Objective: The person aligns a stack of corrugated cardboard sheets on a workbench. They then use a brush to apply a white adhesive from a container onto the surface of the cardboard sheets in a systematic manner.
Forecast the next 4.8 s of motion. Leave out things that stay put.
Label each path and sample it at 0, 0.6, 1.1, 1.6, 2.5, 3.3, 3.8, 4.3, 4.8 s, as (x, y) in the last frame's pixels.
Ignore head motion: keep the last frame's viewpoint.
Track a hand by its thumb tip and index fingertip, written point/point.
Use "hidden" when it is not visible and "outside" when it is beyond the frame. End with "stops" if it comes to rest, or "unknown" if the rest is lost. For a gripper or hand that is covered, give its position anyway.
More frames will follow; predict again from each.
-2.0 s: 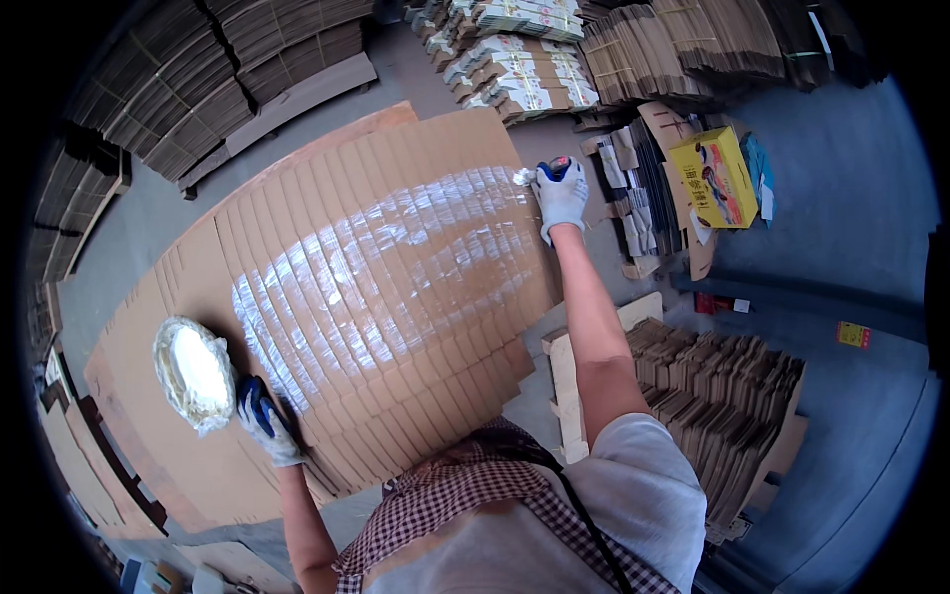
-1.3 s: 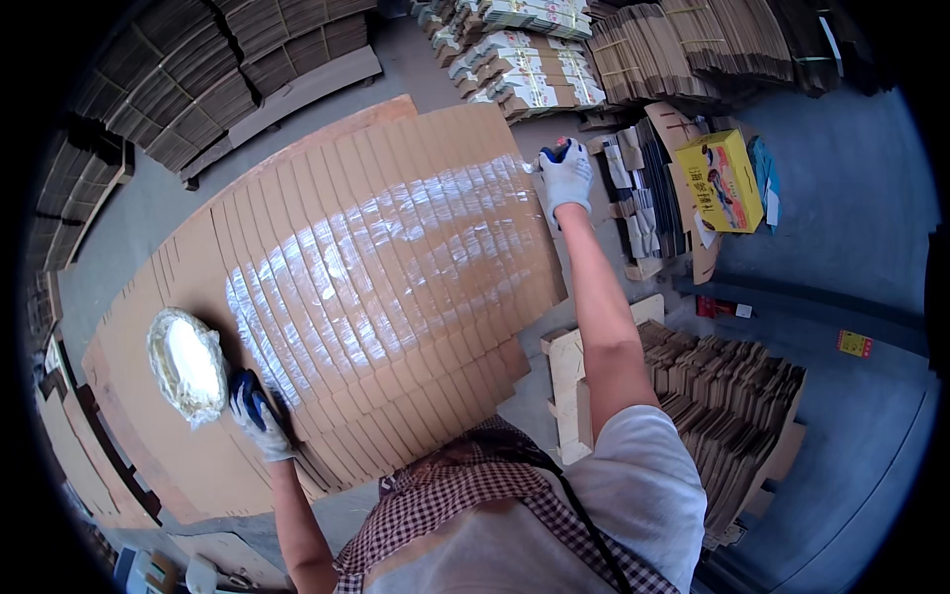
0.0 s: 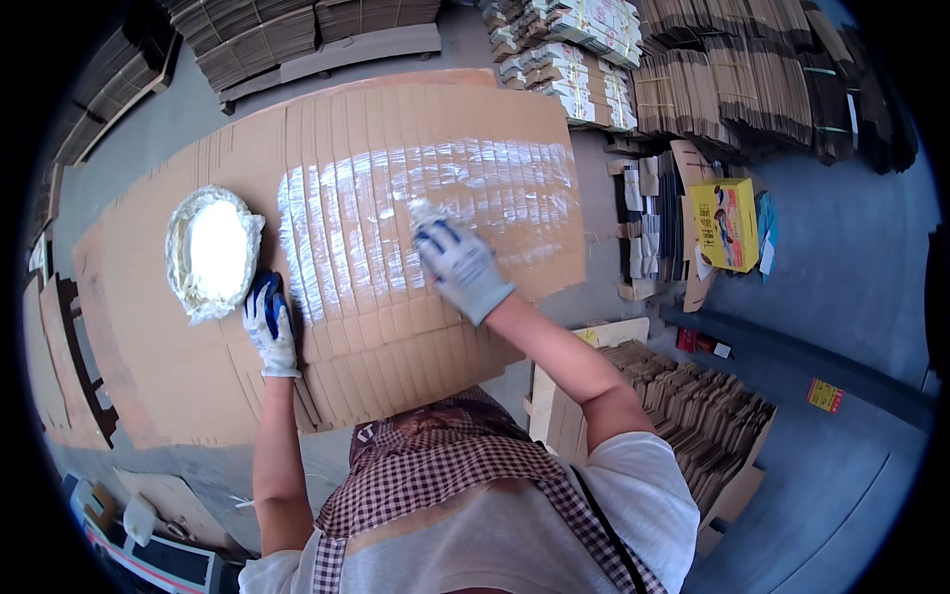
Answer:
glue brush with red-tipped handle: (425, 223) (480, 179) (415, 208) (376, 264) (362, 318) (522, 284) (505, 284) (541, 271) (545, 273)
left hand: (278, 302)/(272, 280) (283, 302)/(275, 281) (288, 301)/(278, 278) (293, 300)/(280, 277) (295, 295)/(281, 274) (288, 312)/(275, 284) (469, 353)/(467, 326) (477, 355)/(476, 327) (509, 335)/(512, 308)
right hand: (439, 251)/(430, 232) (467, 200)/(467, 179) (421, 236)/(412, 212) (391, 290)/(379, 266) (386, 357)/(368, 337) (512, 321)/(505, 297) (501, 324)/(492, 302) (536, 307)/(534, 290) (540, 306)/(536, 289)

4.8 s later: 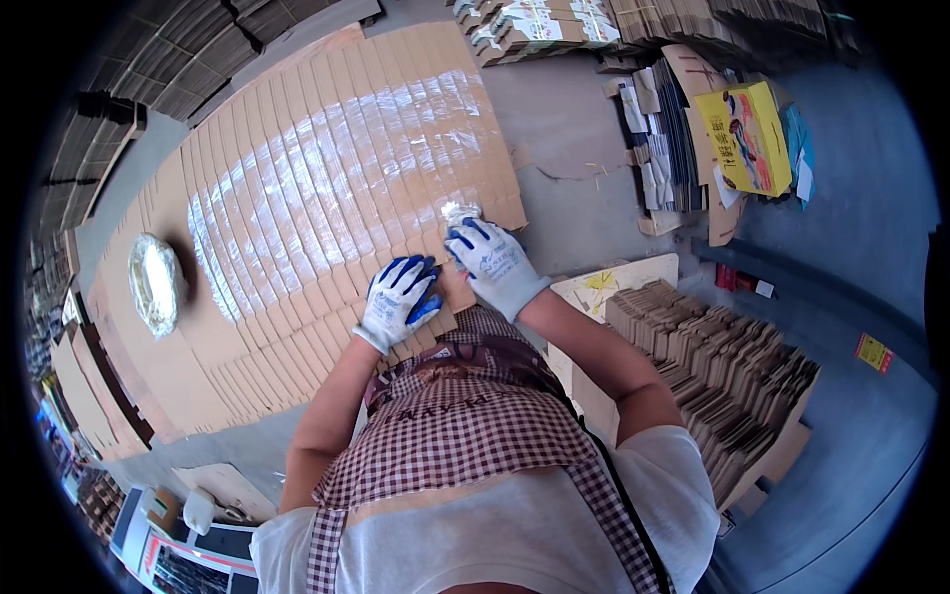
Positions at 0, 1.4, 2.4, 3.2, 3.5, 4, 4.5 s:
glue brush with red-tipped handle: (462, 226) (479, 137) (537, 159) (531, 179) (423, 164) (428, 152) (474, 108)
left hand: (437, 304)/(436, 272) (538, 237)/(545, 215) (531, 246)/(536, 238) (537, 247)/(551, 234) (540, 247)/(552, 235) stops
right hand: (462, 267)/(451, 247) (478, 165)/(477, 137) (529, 170)/(542, 152) (521, 187)/(537, 166) (423, 176)/(436, 146) (424, 168)/(433, 135) (461, 122)/(475, 97)

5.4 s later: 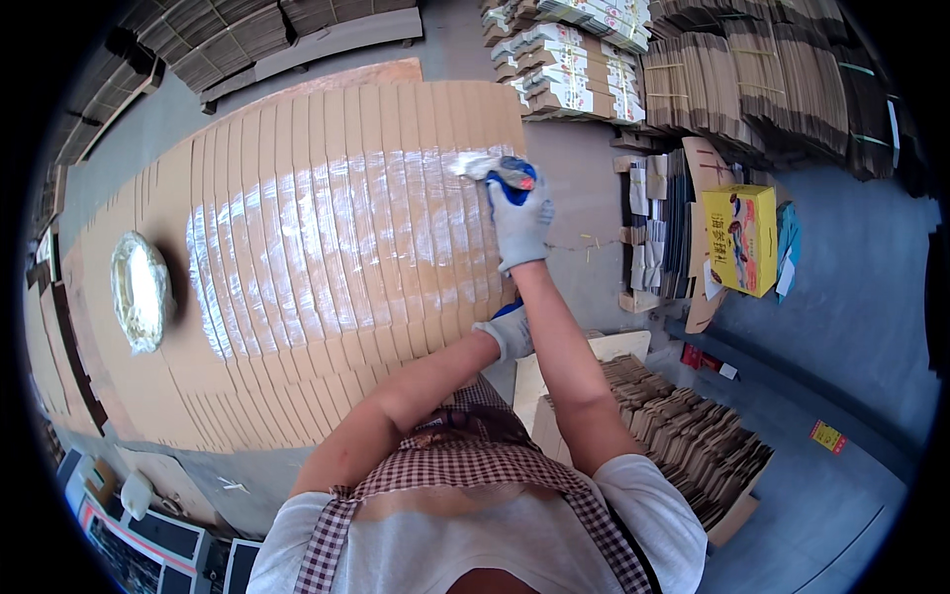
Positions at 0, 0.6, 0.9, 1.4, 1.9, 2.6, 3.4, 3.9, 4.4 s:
glue brush with red-tipped handle: (497, 169) (463, 151) (528, 149) (540, 141) (511, 137) (439, 155) (356, 153) (225, 212) (237, 202)
left hand: (548, 330)/(561, 319) (551, 333)/(561, 319) (552, 328)/(560, 316) (544, 336)/(541, 330) (555, 350)/(576, 330) (211, 356)/(201, 328) (208, 350)/(201, 324) stops
right hand: (490, 181)/(516, 166) (467, 158)/(491, 140) (516, 152)/(542, 139) (535, 141)/(562, 127) (505, 141)/(526, 125) (425, 157)/(454, 142) (342, 155)/(377, 130) (224, 228)/(233, 194) (230, 210)/(239, 188)

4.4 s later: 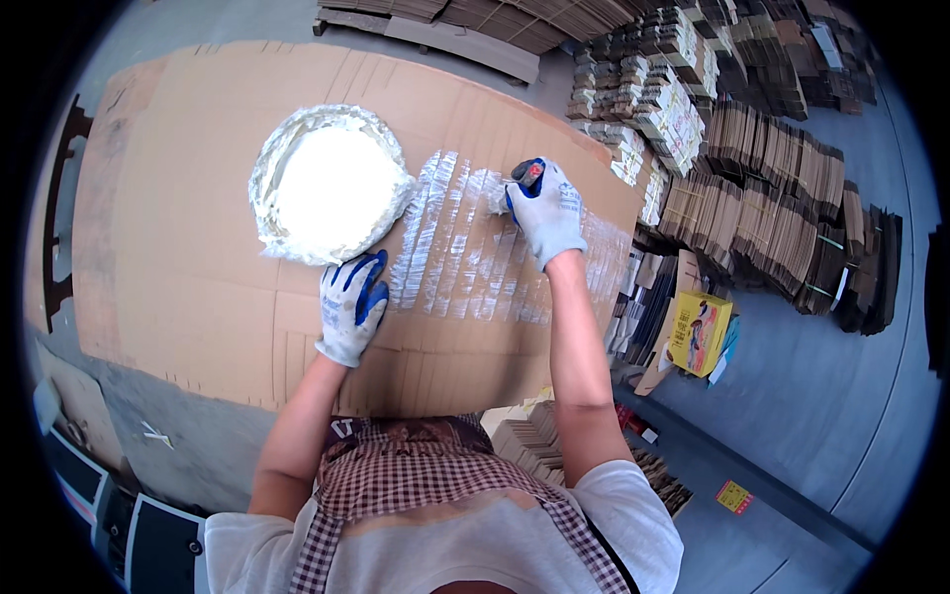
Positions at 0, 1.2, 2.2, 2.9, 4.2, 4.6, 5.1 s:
glue brush with red-tipped handle: (517, 184) (444, 180) (428, 269) (413, 310) (460, 212) (464, 183) (456, 171)
right hand: (509, 186)/(519, 173) (438, 191)/(449, 165) (421, 279)/(434, 252) (409, 326)/(414, 299) (456, 228)/(469, 202) (459, 197)/(473, 175) (449, 185)/(463, 162)

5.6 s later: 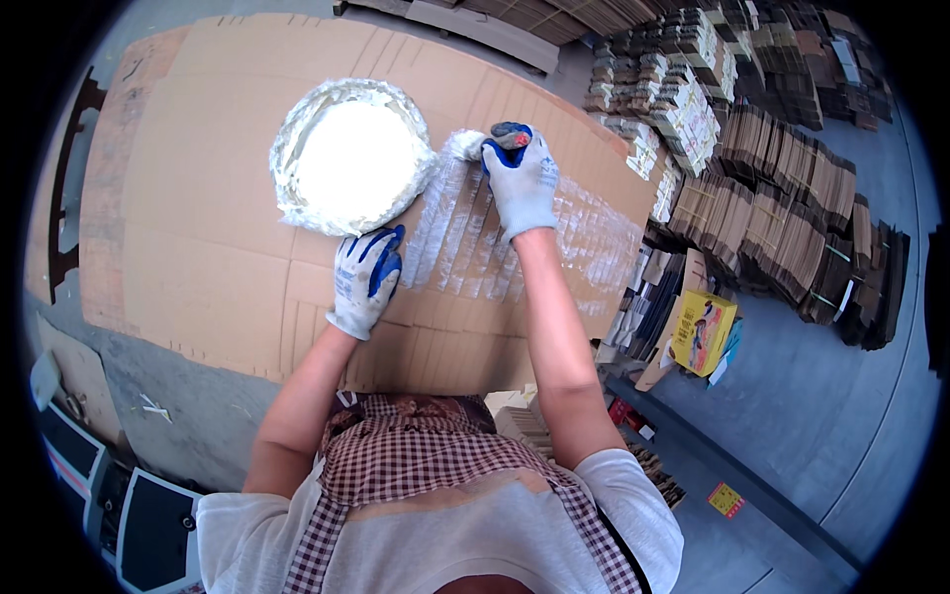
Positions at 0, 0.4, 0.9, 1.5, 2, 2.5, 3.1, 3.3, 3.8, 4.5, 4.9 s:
glue brush with red-tipped handle: (490, 144) (530, 168) (490, 198) (498, 236) (530, 186) (553, 173) (543, 214) (527, 229) (556, 219) (557, 221) (549, 211)
right hand: (487, 146)/(503, 131) (526, 171)/(543, 160) (486, 210)/(506, 190) (485, 253)/(512, 229) (522, 195)/(548, 184) (540, 173)/(562, 170) (537, 219)/(558, 211) (520, 238)/(545, 221) (551, 225)/(568, 210) (541, 239)/(548, 214) (533, 244)/(535, 220)

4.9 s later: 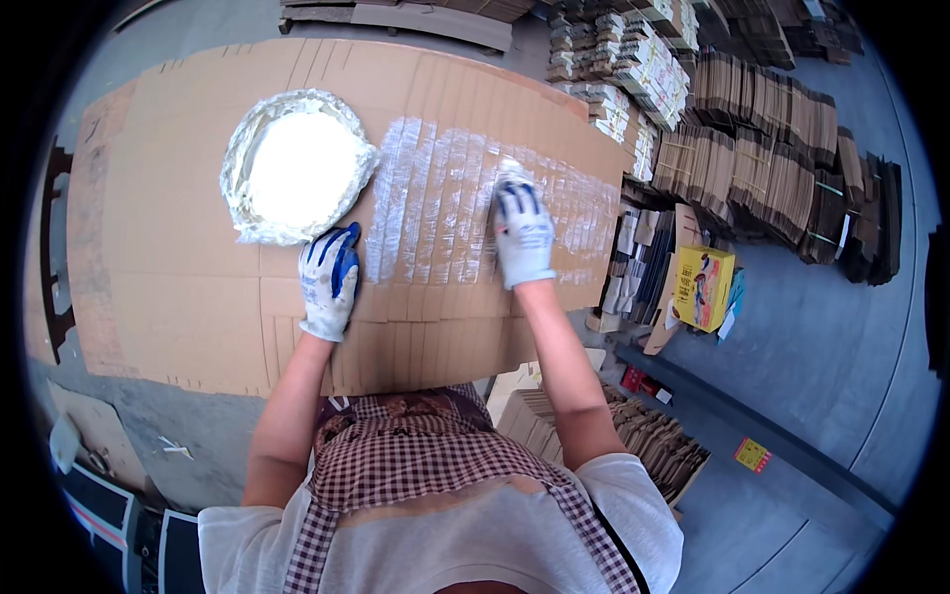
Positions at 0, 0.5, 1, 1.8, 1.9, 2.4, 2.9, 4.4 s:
glue brush with red-tipped handle: (511, 184) (533, 181) (462, 227) (446, 289) (432, 294) (416, 288) (471, 271) (508, 198)
right hand: (500, 221)/(497, 195) (519, 202)/(521, 179) (464, 272)/(458, 242) (436, 341)/(424, 314) (430, 348)/(416, 321) (418, 347)/(407, 319) (473, 313)/(473, 287) (503, 228)/(505, 202)

